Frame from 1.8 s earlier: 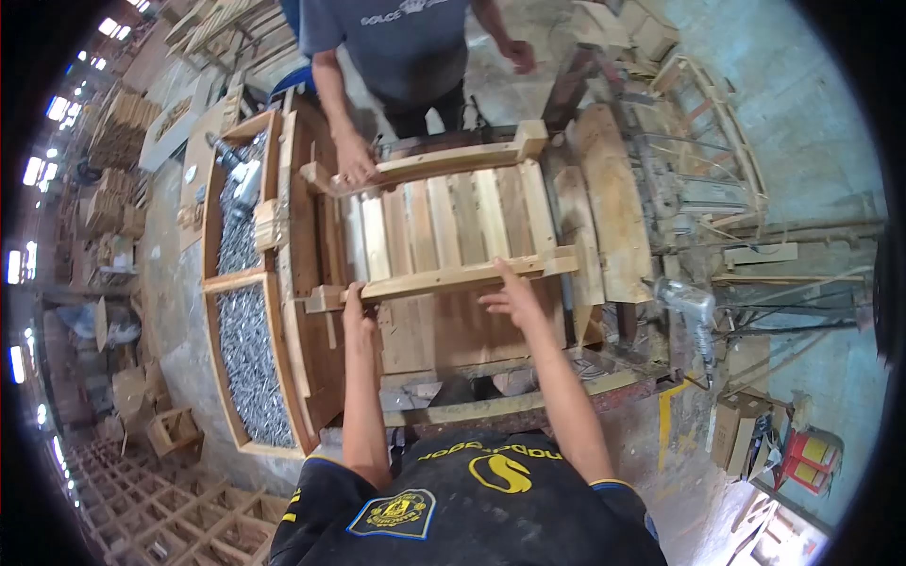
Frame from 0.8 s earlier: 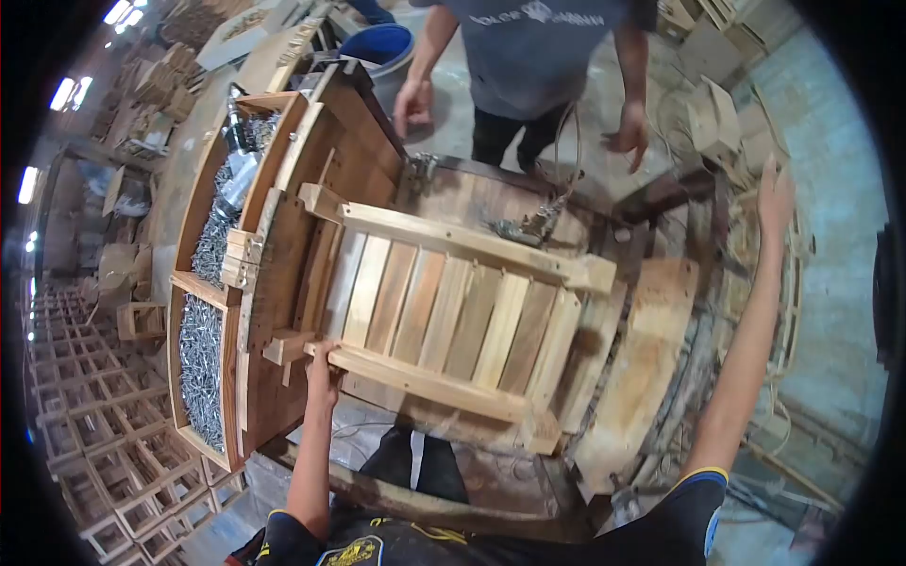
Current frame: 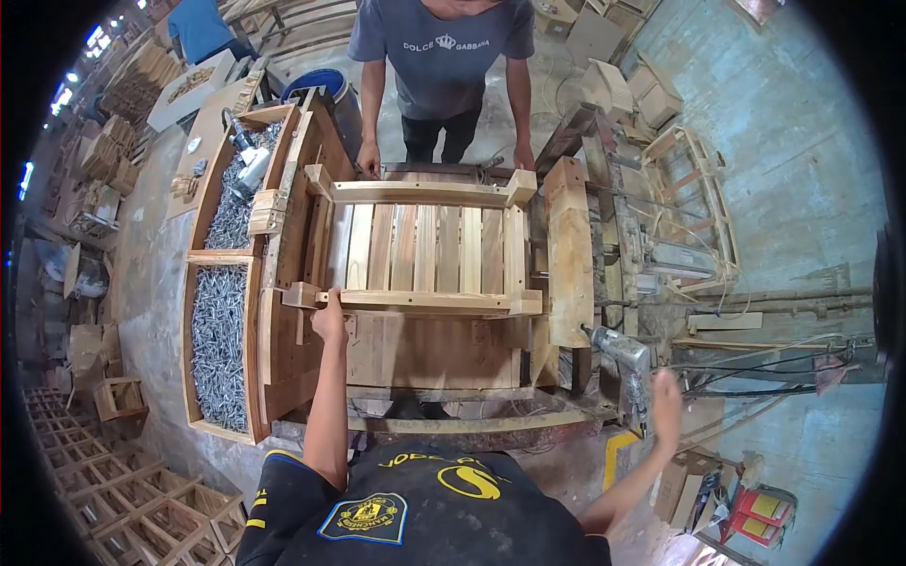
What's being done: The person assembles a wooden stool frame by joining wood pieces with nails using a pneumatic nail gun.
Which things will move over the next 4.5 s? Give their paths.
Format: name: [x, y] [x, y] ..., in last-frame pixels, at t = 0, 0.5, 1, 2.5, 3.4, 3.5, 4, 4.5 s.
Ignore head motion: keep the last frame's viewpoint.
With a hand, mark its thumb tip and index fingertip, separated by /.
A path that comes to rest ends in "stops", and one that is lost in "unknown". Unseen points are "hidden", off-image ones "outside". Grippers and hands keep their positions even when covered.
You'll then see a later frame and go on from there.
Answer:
silver pneumatic driver gun: [623, 352] [594, 353] [586, 357] [586, 357] [589, 369] [584, 361] [590, 177] [480, 129]
left hand: [336, 285]/[329, 304] [336, 288]/[330, 305] [336, 287]/[329, 308] [367, 195]/[362, 201] [367, 173]/[352, 187] [369, 172]/[353, 187] [365, 172]/[353, 188] [449, 253]/[447, 251]
right hand: [662, 374]/[664, 370] [590, 378]/[603, 375] [486, 341]/[487, 335] [466, 175]/[496, 185] [599, 354]/[577, 365] [583, 361]/[554, 368] [580, 182]/[564, 181] [478, 139]/[493, 134]

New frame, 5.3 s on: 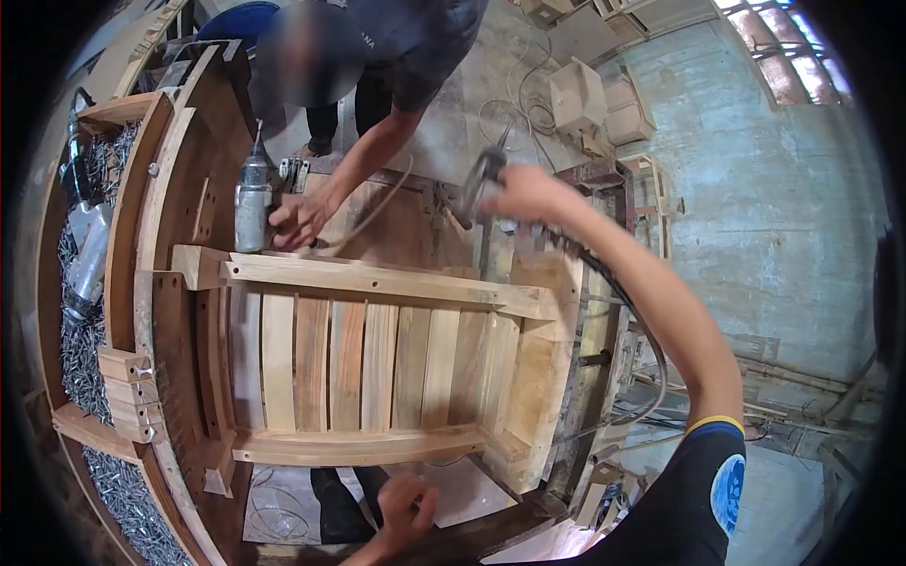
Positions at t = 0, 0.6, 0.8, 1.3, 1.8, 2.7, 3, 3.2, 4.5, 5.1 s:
silver pneumatic driver gun: [481, 184] [509, 124] [485, 231] [522, 193] [694, 560] outside outside outside outside [538, 531]
left hand: [433, 486]/[430, 488] [464, 438]/[474, 445] [461, 432]/[474, 440] [464, 438]/[470, 437] [392, 549]/[397, 551] [162, 540]/[146, 531] [162, 535]/[151, 529] [162, 547]/[155, 543] outside [487, 465]/[494, 474]
right hand: [486, 209]/[505, 194] [499, 159]/[519, 158] [472, 268]/[488, 250] [513, 213]/[526, 203] [669, 565]/[704, 533] outside outside outside outside [532, 552]/[539, 532]

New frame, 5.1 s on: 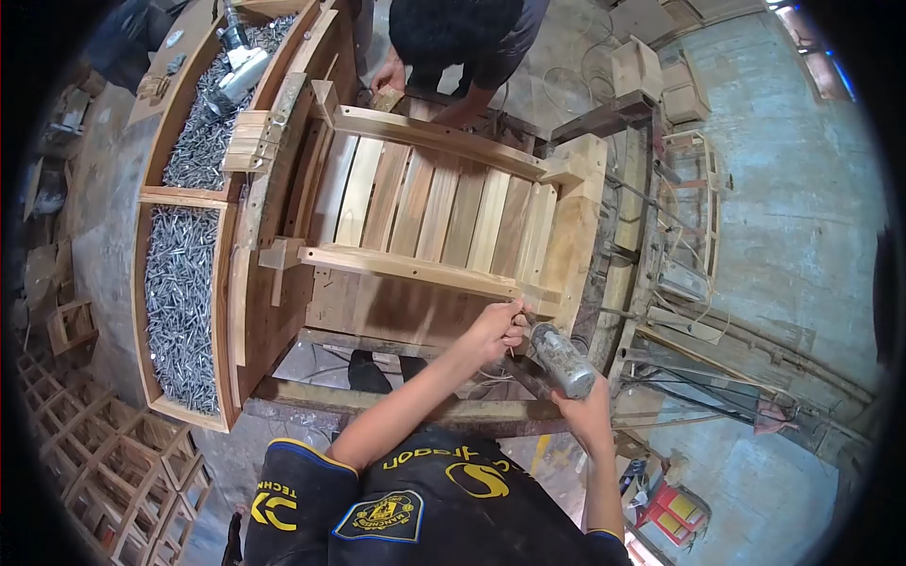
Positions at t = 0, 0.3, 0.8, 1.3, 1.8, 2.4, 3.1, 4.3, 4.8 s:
silver pneumatic driver gun: [562, 361] [555, 324] [543, 306] [482, 356] [467, 340] [448, 290] [410, 304] [336, 284] [315, 253]
left hand: [520, 299]/[526, 309] [511, 288]/[524, 293] [415, 352]/[409, 355] [426, 305]/[427, 316] [414, 272]/[418, 292] [410, 311]/[417, 318] [348, 278]/[352, 295] [304, 250]/[316, 256] [310, 301]/[316, 300]
right hand: [554, 392]/[562, 370] [556, 354]/[561, 336] [544, 336]/[544, 326] [470, 397]/[470, 373] [457, 383]/[460, 357] [442, 328]/[447, 313] [417, 349]/[416, 330] [343, 320]/[341, 301] [324, 276]/[335, 266]

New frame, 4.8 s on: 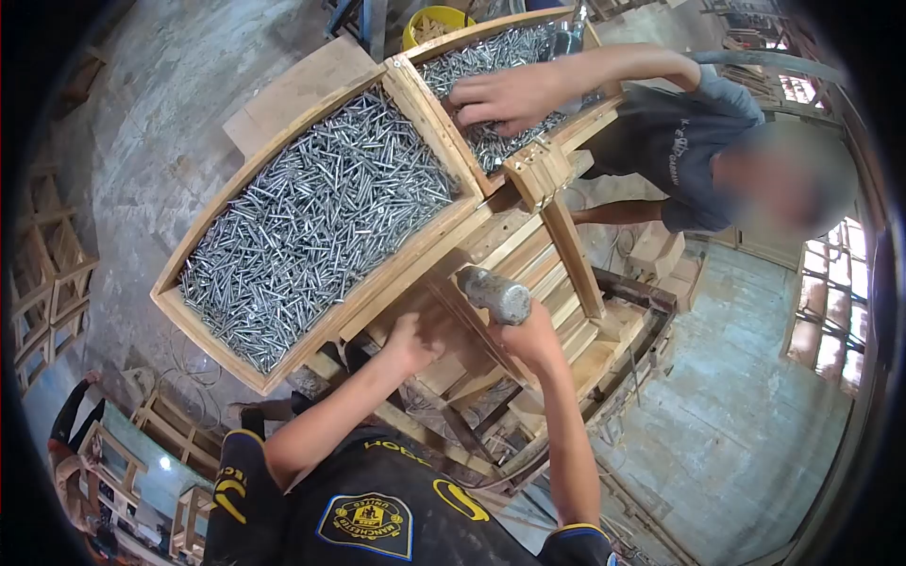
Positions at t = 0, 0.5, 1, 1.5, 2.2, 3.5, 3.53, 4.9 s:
silver pneumatic driver gun: [494, 294] [495, 305] [596, 386] [643, 349] [633, 330] [552, 434] [557, 435] [618, 327]
left hand: [419, 307]/[434, 314] [430, 328]/[434, 336] [569, 316]/[565, 331] [609, 314]/[615, 320] [461, 298]/[455, 299] [464, 330]/[461, 351] [484, 333]/[478, 350] [591, 271]/[593, 282]
right hand: [498, 323]/[502, 317] [497, 342]/[495, 328] [574, 415]/[581, 392] [630, 370]/[631, 358] [623, 350]/[621, 347] [523, 463]/[541, 434] [526, 464]/[544, 435] [606, 348]/[607, 337]

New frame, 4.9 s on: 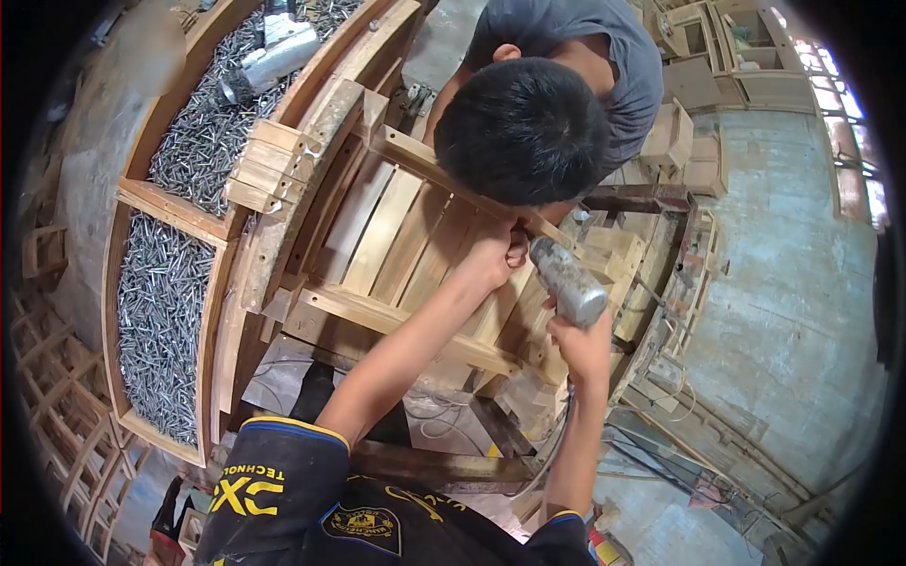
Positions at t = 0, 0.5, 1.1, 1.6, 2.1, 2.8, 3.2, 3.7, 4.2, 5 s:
silver pneumatic driver gun: [568, 280] [568, 223] [571, 193] [553, 191] [508, 211] [466, 138] [437, 117] [470, 219] [574, 453] [570, 464]
stack of small wooden corner blocks: [272, 167] [272, 167] [272, 167] [272, 167] [272, 167] [272, 167] [272, 167] [290, 152] [288, 264] [475, 364]
left hand: [516, 210]/[523, 224] [496, 214]/[503, 225] [432, 326]/[439, 324] [416, 277]/[415, 299] [407, 147]/[418, 169] [395, 127]/[412, 128] [408, 273]/[416, 279] [226, 212]/[271, 113] [280, 400]/[286, 253] [503, 418]/[492, 349]
right hand: [556, 319]/[554, 300] [561, 272]/[554, 249] [563, 250]/[554, 230] [547, 246]/[541, 235] [483, 292]/[464, 224] [450, 187]/[438, 167] [434, 165]/[427, 161] [446, 327]/[431, 268] [554, 489]/[564, 479] [577, 496]/[593, 488]

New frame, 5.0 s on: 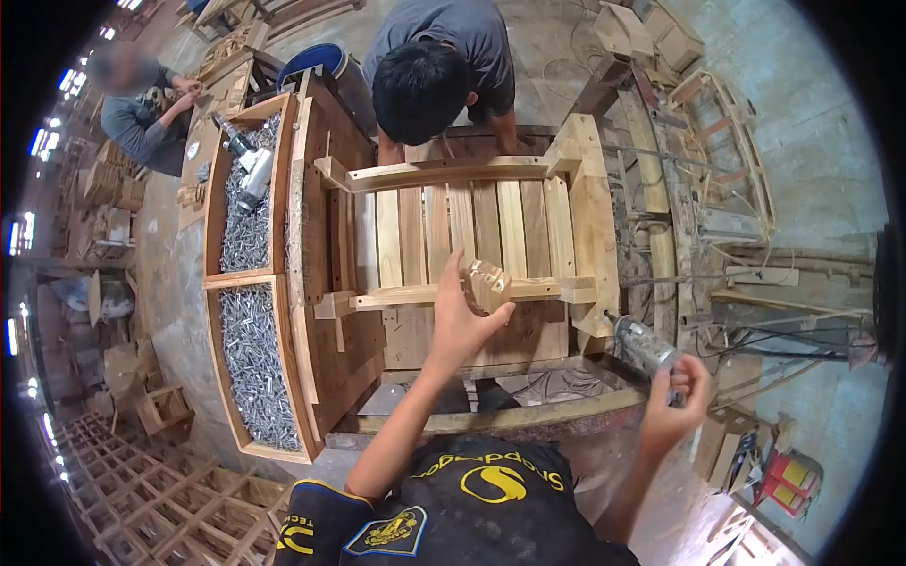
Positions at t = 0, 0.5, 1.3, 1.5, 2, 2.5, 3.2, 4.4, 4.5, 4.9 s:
stack of small wooden corner blocks: [486, 286] [418, 298] [341, 312] [360, 278] [356, 236] [369, 281] [465, 194] [514, 231] [533, 223] [553, 266]
small wooden corner block: hidden hidden hidden hidden [377, 217] [359, 200] [352, 196] stops
left hand: [507, 308]/[460, 253] [414, 309]/[387, 271] [349, 315]/[312, 298] [368, 276]/[334, 265] [361, 230]/[338, 219] [362, 279]/[333, 263] [470, 195]/[458, 182] [492, 239]/[486, 224] [470, 249]/[463, 232] [218, 278]/[219, 271]
right hand: [646, 369]/[664, 353] [425, 303]/[432, 305] [354, 282]/[362, 281] [366, 251]/[369, 260] [375, 204]/[375, 210] [357, 198]/[361, 209] [538, 184]/[531, 185] [506, 237]/[511, 220] [513, 237]/[517, 217] [553, 273]/[547, 269]

